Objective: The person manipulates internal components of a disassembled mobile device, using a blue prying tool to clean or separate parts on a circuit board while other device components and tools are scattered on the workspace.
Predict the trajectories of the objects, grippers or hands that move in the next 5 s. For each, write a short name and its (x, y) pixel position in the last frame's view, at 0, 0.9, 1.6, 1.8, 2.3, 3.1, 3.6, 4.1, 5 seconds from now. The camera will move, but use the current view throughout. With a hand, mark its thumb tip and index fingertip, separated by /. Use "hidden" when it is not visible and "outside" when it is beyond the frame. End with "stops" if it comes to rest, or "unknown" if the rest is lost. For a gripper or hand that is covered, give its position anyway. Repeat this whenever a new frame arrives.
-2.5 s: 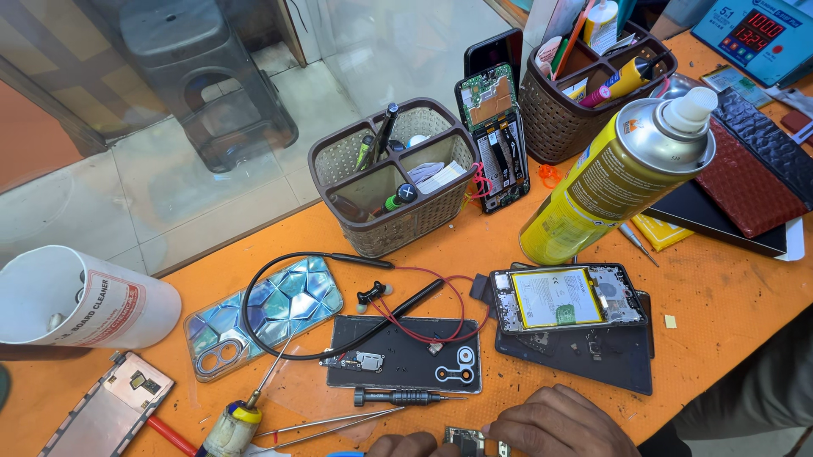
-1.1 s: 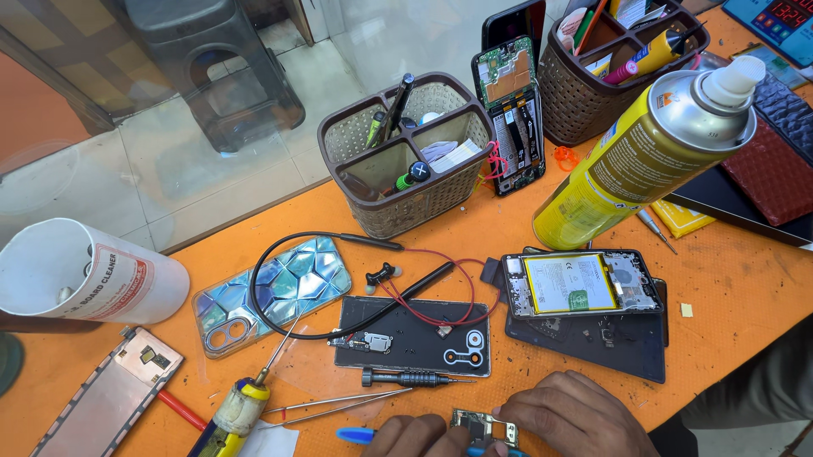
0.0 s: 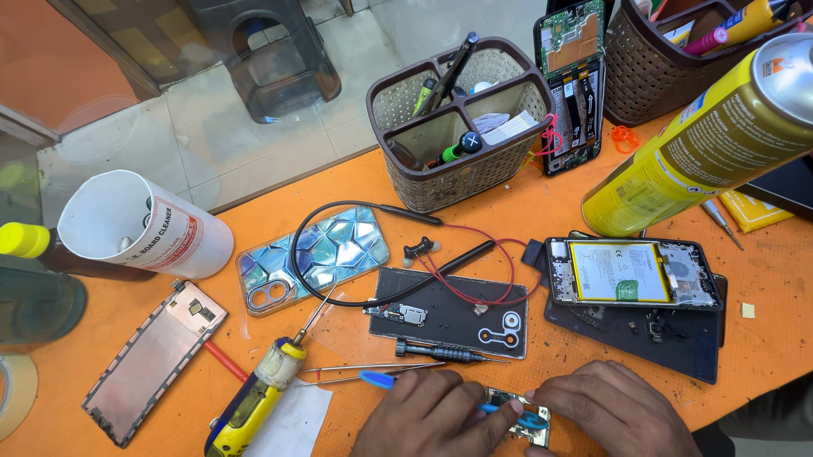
blue toothbrush: (451, 400) (461, 413) (469, 423) (468, 420) (467, 417) (455, 410) (458, 409) (458, 402) (463, 420)
left hand: (499, 432)/(523, 412) (508, 447)/(512, 425) (520, 427)/(530, 425) (521, 428)/(529, 429) (518, 432)/(532, 427) (498, 430)/(515, 423) (507, 426)/(512, 423) (509, 422)/(505, 416) (513, 421)/(506, 411)

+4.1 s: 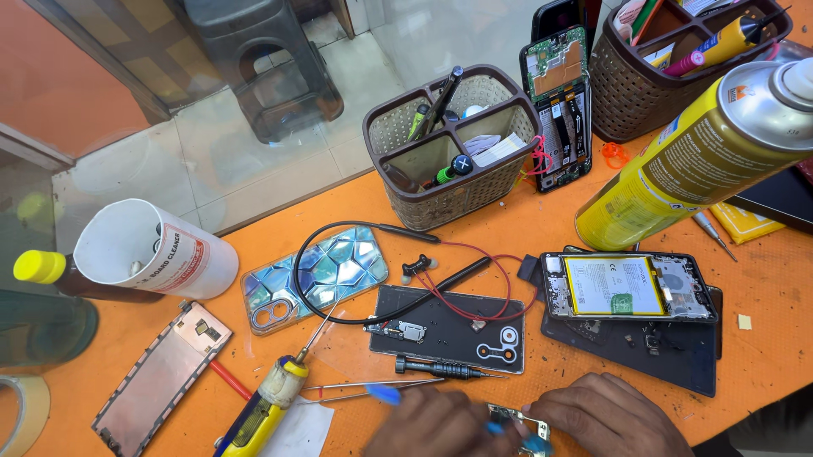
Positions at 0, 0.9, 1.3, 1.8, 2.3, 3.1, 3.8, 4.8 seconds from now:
blue toothbrush: (457, 418) (463, 436) (452, 420) (467, 424) (472, 423) (467, 427) (460, 425) (455, 412)
left hand: (509, 437)/(504, 431) (512, 436)/(504, 426) (503, 445)/(507, 432) (497, 455)/(517, 432) (510, 442)/(528, 419) (517, 426)/(513, 428) (519, 411)/(484, 409) (503, 436)/(514, 423)
right hand: (553, 444)/(535, 410) (542, 442)/(534, 408) (550, 437)/(536, 403) (535, 456)/(545, 407) outside/(543, 397) (553, 447)/(533, 399) stops

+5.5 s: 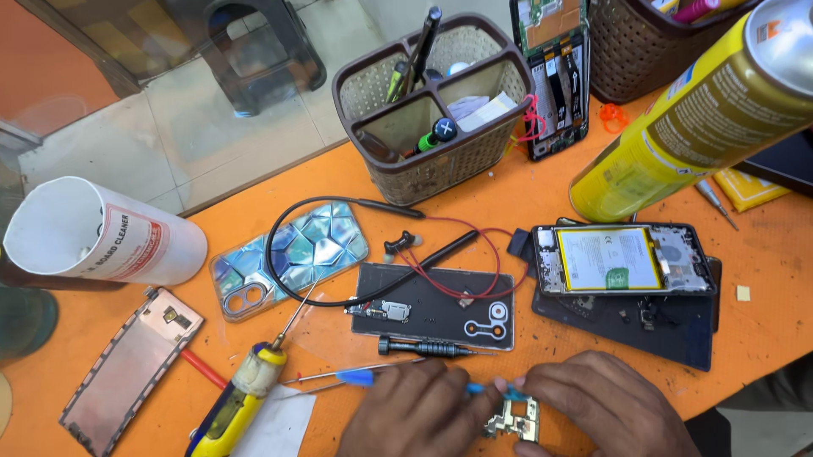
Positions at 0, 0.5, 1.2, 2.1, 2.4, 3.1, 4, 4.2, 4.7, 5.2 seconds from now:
blue toothbrush: (434, 385) (433, 386) (443, 397) (443, 409) (448, 417) (447, 416) stops
left hand: (477, 421)/(496, 387) (470, 424)/(497, 388) (476, 448)/(502, 401) (484, 444)/(501, 410) (487, 442)/(511, 412) (481, 455)/(505, 416) (479, 453)/(502, 413) stops
right hand: (523, 442)/(531, 384) (525, 445)/(532, 383) (528, 445)/(532, 384) (526, 447)/(529, 386) outside/(542, 390) (532, 364)/(499, 338) (524, 355)/(521, 331) (512, 378)/(496, 344) (513, 364)/(489, 307) (525, 356)/(520, 332)

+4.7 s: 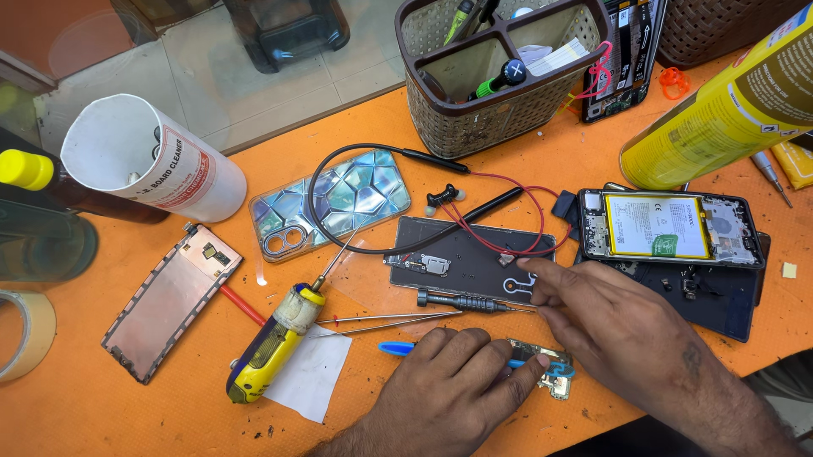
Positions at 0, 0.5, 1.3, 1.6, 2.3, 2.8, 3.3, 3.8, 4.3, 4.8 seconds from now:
blue toothbrush: (476, 359) (477, 361) (475, 360) (473, 360) (475, 362) (476, 361) (474, 359) (463, 365) (336, 406) (320, 418)
left hand: (513, 398)/(536, 362) (511, 402)/(534, 363) (511, 396)/(530, 364) (511, 398)/(529, 366) (515, 399)/(535, 363) (513, 400)/(536, 363) (507, 398)/(532, 363) (500, 404)/(533, 369) (378, 420)/(383, 372) (458, 335)/(466, 299)
right hand: (548, 320)/(531, 262) (564, 312)/(561, 288) (565, 323)/(535, 294) (559, 321)/(537, 296) (564, 310)/(519, 287) (550, 314)/(529, 294) (550, 319)/(536, 289) (687, 356)/(683, 337) (693, 384)/(707, 371) (544, 398)/(554, 361)

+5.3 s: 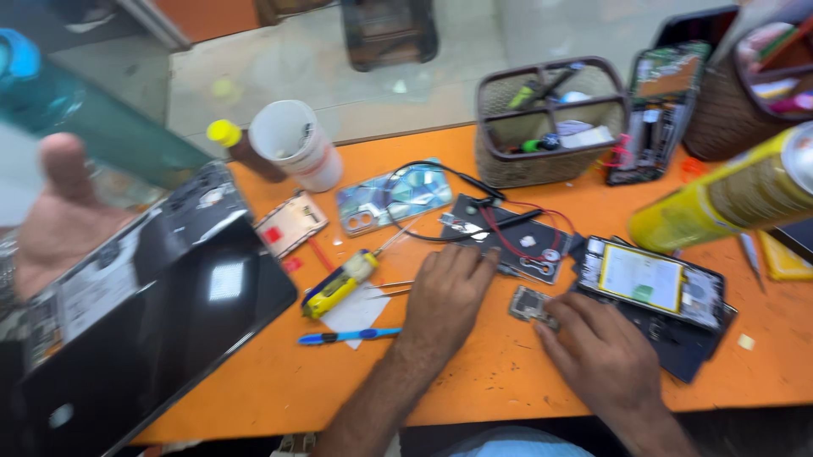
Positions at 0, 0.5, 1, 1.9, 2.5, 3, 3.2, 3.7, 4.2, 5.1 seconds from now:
small phone circuit board: (533, 307) (522, 295) stops
opened phone with attached black display: (146, 311) (146, 311) (166, 382) (286, 370) (449, 363) (453, 376) (456, 380) (455, 374) (452, 367) (438, 355)
grey precision screwdriver: (506, 269) (479, 256) stops
black phone back panel with camera rings: (506, 239) (485, 231) stops
left hand: (479, 276)/(491, 244) (71, 256)/(168, 193) (91, 217)/(209, 307) (247, 440)/(212, 387) (401, 404)/(375, 356) (415, 426)/(383, 387) (418, 430)/(385, 397) (425, 428)/(388, 396) (416, 420)/(372, 388) (420, 351)/(406, 333)
right hand: (543, 328)/(553, 307) (557, 370)/(490, 333) (413, 260)/(279, 276) (479, 263)/(333, 284) (594, 302)/(482, 308) (571, 290)/(480, 314) (556, 287)/(487, 311) (546, 305)/(511, 295) (531, 332)/(509, 296) (495, 339)/(472, 302)

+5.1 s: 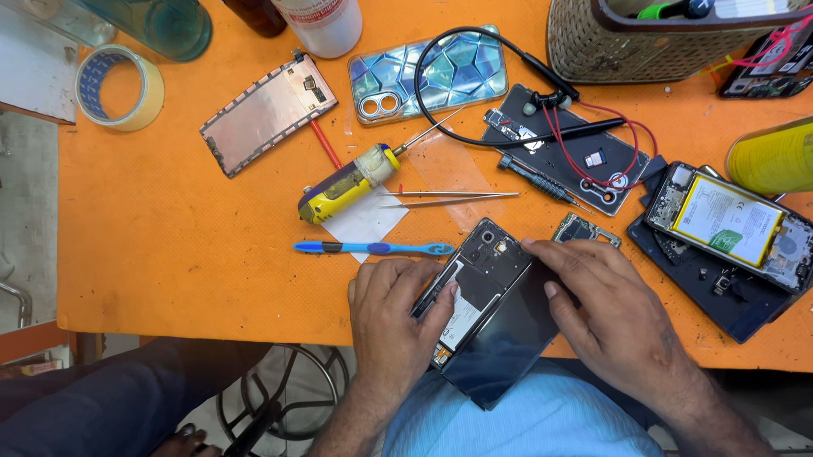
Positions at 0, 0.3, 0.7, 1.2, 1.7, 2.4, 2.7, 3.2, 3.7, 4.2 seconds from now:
opened phone with attached black display: (489, 311) (489, 312) (495, 310) (497, 309) (499, 309) (500, 306) (497, 305) (495, 310) (498, 301) (508, 293)
left hand: (452, 289)/(437, 266) (454, 289)/(438, 266) (453, 287)/(436, 265) (454, 285)/(438, 265) (453, 285)/(439, 264) (457, 296)/(436, 264) (438, 369)/(429, 289) (429, 369)/(429, 295) (433, 361)/(428, 290) (439, 356)/(430, 284)
right hand: (551, 293)/(532, 243) (553, 291)/(532, 241) (567, 299)/(559, 254) (524, 415)/(506, 374) (555, 379)/(551, 343) (583, 339)/(622, 286) (553, 363)/(582, 298) (544, 366)/(578, 292) (550, 357)/(585, 276) (578, 321)/(606, 255)

